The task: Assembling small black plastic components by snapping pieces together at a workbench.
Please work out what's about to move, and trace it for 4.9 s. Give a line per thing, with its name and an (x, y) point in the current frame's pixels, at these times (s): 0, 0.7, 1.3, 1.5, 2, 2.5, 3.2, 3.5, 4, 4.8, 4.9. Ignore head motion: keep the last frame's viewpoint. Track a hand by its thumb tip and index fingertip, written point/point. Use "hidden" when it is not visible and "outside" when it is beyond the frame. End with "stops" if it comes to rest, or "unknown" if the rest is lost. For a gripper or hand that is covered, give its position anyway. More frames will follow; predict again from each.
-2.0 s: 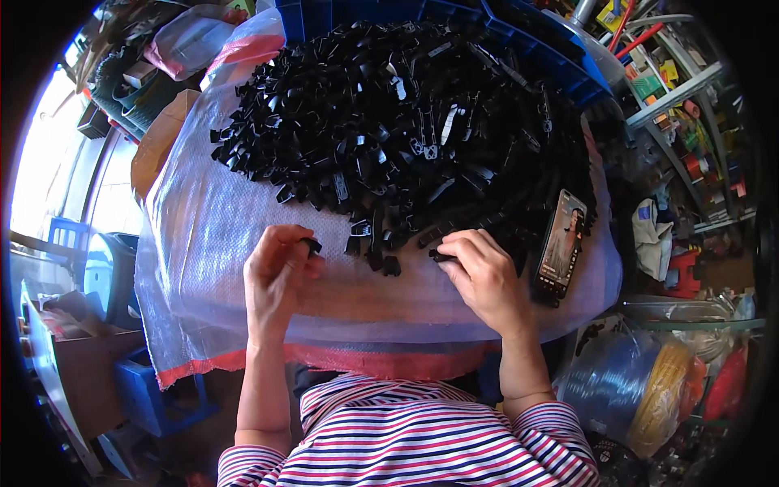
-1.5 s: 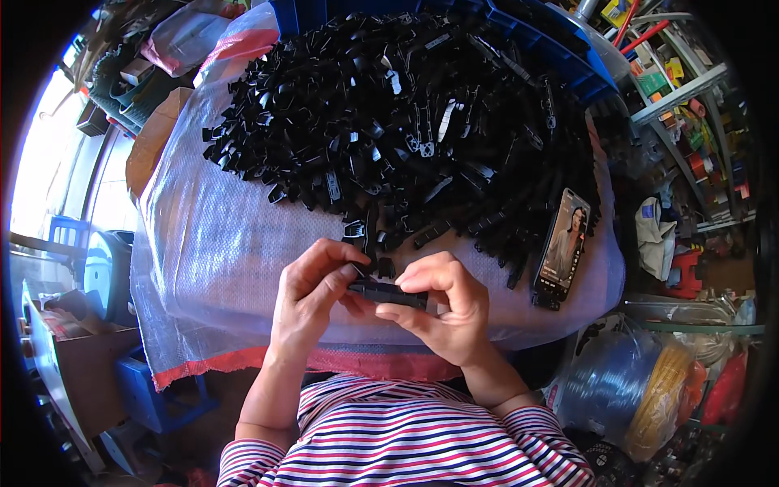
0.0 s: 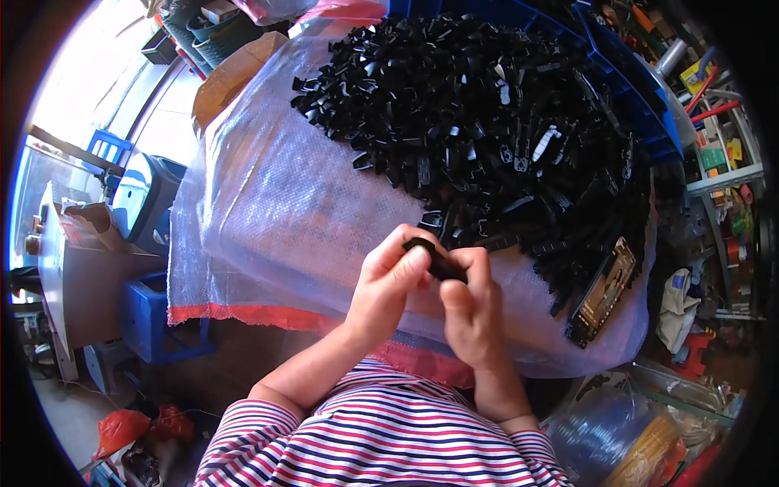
long black plastic piece: (443, 264) (413, 240) (389, 221) (391, 223) (401, 243) (322, 206) (334, 178) (370, 208) (382, 225) (346, 247) (327, 231)
long black plastic piece: hidden (505, 265) (475, 270) (461, 270) (446, 261) (344, 210) (357, 179) (395, 209) (404, 225) (376, 250) (361, 237)
long black plastic piece: hidden hidden hidden hidden hidden (528, 267) (509, 271) (458, 271) (471, 268) (403, 260) (373, 224)
left hand: (408, 240)/(428, 246) (360, 174)/(361, 161) (414, 225)/(419, 221) (420, 231)/(424, 225) (428, 247)/(429, 242) (368, 228)/(368, 209) (390, 195)/(391, 176) (415, 215)/(421, 209) (433, 228)/(433, 226) (382, 246)/(401, 233) (345, 223)/(370, 203)
right hand: (444, 275)/(446, 267) (491, 271)/(516, 254) (462, 279)/(470, 257) (461, 280)/(465, 263) (447, 269)/(447, 264) (517, 270)/(537, 256) (506, 278)/(514, 261) (469, 281)/(471, 263) (477, 280)/(479, 271) (475, 251)/(477, 241) (484, 250)/(487, 231)

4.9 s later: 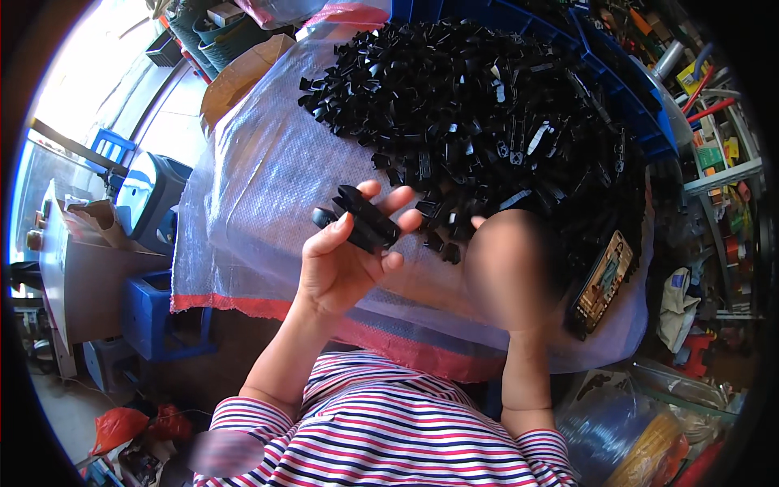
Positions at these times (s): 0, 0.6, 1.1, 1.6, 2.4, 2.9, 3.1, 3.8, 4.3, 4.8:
long black plastic piece: (326, 220) (353, 239) (375, 253) (365, 260) (366, 240) (370, 235) (349, 223) (373, 247) (403, 251) (546, 236)
long black plastic piece: hidden (479, 263) (448, 281) (470, 267) (448, 279) (445, 281) (451, 263) (440, 256) hidden hidden
left hand: (344, 213)/(368, 194) (399, 250)/(412, 224) (432, 268)/(420, 256) (426, 258)/(420, 243) (422, 250)/(425, 228) (416, 242)/(419, 236) (408, 224)/(406, 221) (424, 237)/(417, 232) (395, 235)/(424, 215) (478, 266)/(482, 215)
right hand: (479, 241)/(482, 222) (470, 267)/(482, 252) (431, 283)/(439, 256) (440, 262)/(450, 258) (418, 280)/(439, 249) (418, 275)/(439, 247) (443, 273)/(450, 247) (448, 266)/(448, 260) (398, 276)/(427, 226) (565, 254)/(541, 231)

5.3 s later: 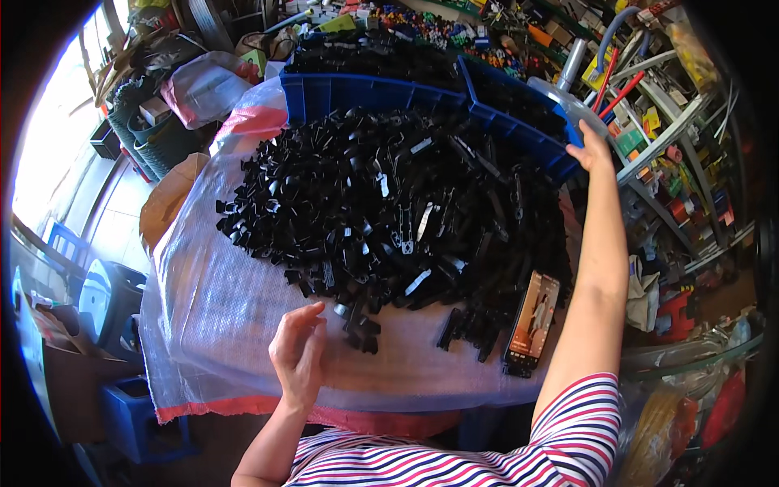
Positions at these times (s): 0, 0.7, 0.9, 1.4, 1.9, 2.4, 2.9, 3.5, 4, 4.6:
long black plastic piece: hidden hidden hidden hidden hidden (353, 322) (371, 326) (351, 333) (356, 327) (379, 330)
small black plastic clip: hidden hidden hidden hidden (312, 294) (332, 310) (340, 313) hidden hidden hidden
small black plastic clip: hidden hidden hidden hidden hidden hidden hidden hidden (311, 276) (342, 298)
left hand: (321, 326)/(320, 308) (342, 324)/(337, 303) (361, 328)/(352, 301) (334, 315)/(340, 295) (311, 301)/(311, 284) (316, 295)/(329, 300) (325, 298)/(343, 305) (316, 277)/(332, 278) (295, 273)/(311, 273) (326, 286)/(340, 291)
right hand: (583, 118)/(587, 120) (450, 321)/(456, 305) (434, 318)/(439, 304) (354, 322)/(356, 297) (362, 315)/(360, 302) (362, 335)/(363, 312) (373, 337)/(375, 320) (349, 344)/(353, 327) (352, 339)/(363, 320) (377, 340)/(383, 324)

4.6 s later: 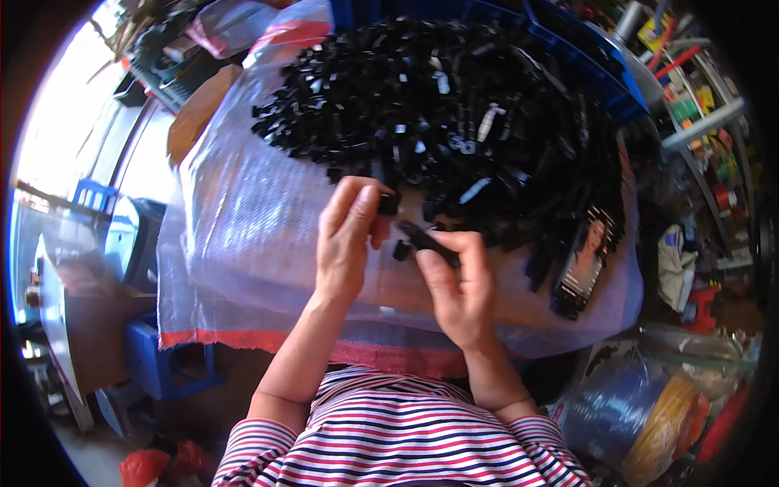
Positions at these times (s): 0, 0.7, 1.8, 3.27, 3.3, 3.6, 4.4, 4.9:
long black plastic piece: (427, 242) (417, 253) (394, 253) (364, 240) (364, 240) (369, 259) (346, 240) (333, 229)
long black plastic piece: hidden hidden (471, 283) (426, 262) (426, 262) (420, 265) (373, 231) (345, 212)
long black plastic piece: hidden hidden hidden hidden hidden hidden (473, 254) (439, 256)
left hand: (370, 188)/(386, 196) (394, 230)/(397, 233) (383, 257)/(389, 236) (396, 240)/(399, 237) (398, 241)/(400, 238) (393, 256)/(400, 248) (349, 208)/(353, 181) (382, 224)/(382, 218)
right hand: (425, 254)/(432, 237) (428, 262)/(428, 259) (451, 284)/(461, 272) (438, 272)/(437, 258) (437, 272)/(437, 258) (411, 267)/(415, 259) (472, 260)/(478, 250) (438, 270)/(443, 246)

